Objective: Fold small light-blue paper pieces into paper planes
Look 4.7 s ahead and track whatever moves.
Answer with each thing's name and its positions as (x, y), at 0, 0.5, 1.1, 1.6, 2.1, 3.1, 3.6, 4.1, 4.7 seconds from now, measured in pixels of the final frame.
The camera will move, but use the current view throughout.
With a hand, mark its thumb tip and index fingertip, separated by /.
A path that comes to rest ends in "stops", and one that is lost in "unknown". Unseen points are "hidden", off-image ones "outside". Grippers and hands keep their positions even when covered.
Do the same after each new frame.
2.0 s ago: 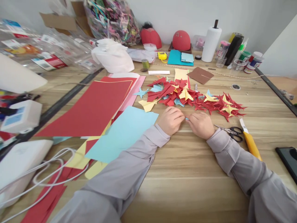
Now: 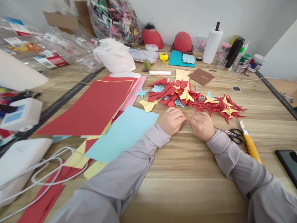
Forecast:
light-blue folded paper plane: (187, 120) (185, 113) (181, 114) (182, 114) (181, 113) (182, 112) (182, 118) (183, 115) (191, 117)
left hand: (184, 119)/(187, 120) (179, 110)/(182, 110) (191, 119)/(186, 110) (185, 110)/(184, 113) (189, 116)/(185, 113) (187, 117)/(186, 113) (185, 111)/(185, 115) (184, 112)/(183, 112) (191, 119)/(190, 120)

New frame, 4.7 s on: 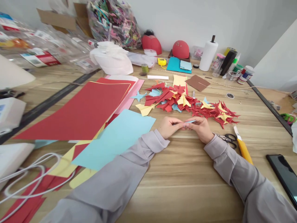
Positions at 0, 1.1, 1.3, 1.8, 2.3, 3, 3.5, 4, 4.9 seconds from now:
light-blue folded paper plane: (188, 122) (186, 125) (184, 124) (184, 124) (184, 124) (182, 117) (185, 118) stops
left hand: (188, 124)/(187, 126) (182, 125)/(184, 123) (181, 123)/(183, 123) (181, 122)/(182, 123) (182, 123)/(183, 123) (182, 120)/(181, 115) (185, 122)/(185, 119) (186, 124)/(185, 121) (185, 122)/(184, 122)
right hand: (186, 125)/(186, 122) (184, 126)/(182, 124) (184, 125)/(184, 126) (184, 125)/(185, 127) (183, 125)/(184, 124) (188, 122)/(188, 108) (189, 119)/(188, 114) (187, 122)/(184, 120) (185, 123)/(186, 120)

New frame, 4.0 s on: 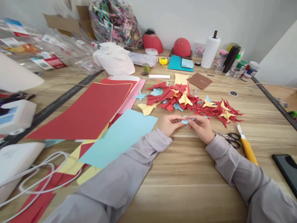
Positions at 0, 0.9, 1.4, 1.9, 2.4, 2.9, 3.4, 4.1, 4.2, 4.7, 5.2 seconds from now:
light-blue folded paper plane: (186, 120) (186, 119) (186, 119) (186, 119) (187, 120) (187, 119) (187, 119) (188, 117) (188, 117) (184, 112) (185, 114)
left hand: (187, 123)/(186, 120) (186, 121)/(185, 121) (186, 121)/(185, 121) (186, 120)/(182, 118) (187, 120)/(180, 116) (188, 122)/(181, 116) (188, 123)/(180, 116) (185, 121)/(183, 118) (186, 124)/(187, 124) (179, 117)/(179, 114) (187, 121)/(180, 115)
right hand: (188, 121)/(185, 119) (186, 122)/(187, 119) (185, 123)/(187, 118) (186, 122)/(187, 119) (186, 123)/(187, 119) (186, 124)/(187, 118) (186, 125)/(187, 117) (189, 120)/(188, 112) (188, 121)/(187, 113) (183, 129)/(178, 128) (188, 119)/(189, 120)

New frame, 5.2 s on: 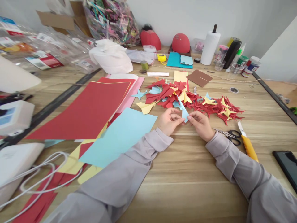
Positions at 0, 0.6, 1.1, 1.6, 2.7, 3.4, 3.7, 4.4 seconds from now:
light-blue folded paper plane: (184, 112) (187, 119) (184, 116) stops
left hand: (187, 119)/(180, 113) (187, 119)/(187, 118) (186, 117)/(185, 115) (188, 119)/(185, 118) stops

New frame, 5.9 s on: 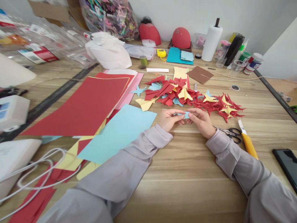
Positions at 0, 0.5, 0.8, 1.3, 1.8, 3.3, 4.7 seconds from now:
light-blue folded paper plane: (185, 115) (185, 115) (185, 112) (188, 110) (189, 109) (202, 110) (186, 127)
left hand: (187, 116)/(186, 114) (188, 117)/(186, 113) (185, 114)/(184, 102) (184, 113)/(183, 109) (185, 114)/(182, 111) (186, 114)/(187, 116) (185, 120)/(186, 124)
right hand: (188, 115)/(187, 112) (189, 115)/(187, 112) (191, 113)/(190, 109) (197, 109)/(196, 106) (186, 118)/(186, 120) (202, 116)/(202, 114) (192, 130)/(184, 128)

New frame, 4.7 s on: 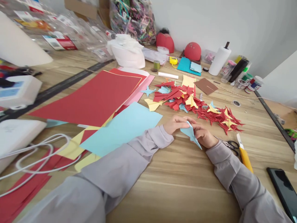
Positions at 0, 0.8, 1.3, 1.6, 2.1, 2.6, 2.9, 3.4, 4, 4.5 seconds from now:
light-blue folded paper plane: (190, 133) (198, 122) (200, 119) (195, 119) (197, 111) (166, 93) (166, 93) (166, 94) (177, 102) (177, 104)
left hand: (191, 126)/(191, 130) (190, 120)/(190, 111) (189, 121)/(187, 118) (185, 115)/(183, 114) (181, 119)/(182, 117) (183, 125)/(185, 127) (183, 126)/(185, 129) (167, 106)/(170, 107) (182, 121)/(185, 115) (189, 134)/(190, 133)
right hand: (195, 137)/(188, 134) (196, 129)/(195, 124) (196, 123)/(197, 123) (197, 125)/(199, 124) (198, 117)/(197, 120) (186, 110)/(187, 108) (203, 127)/(202, 126) (205, 131)/(205, 130) stops

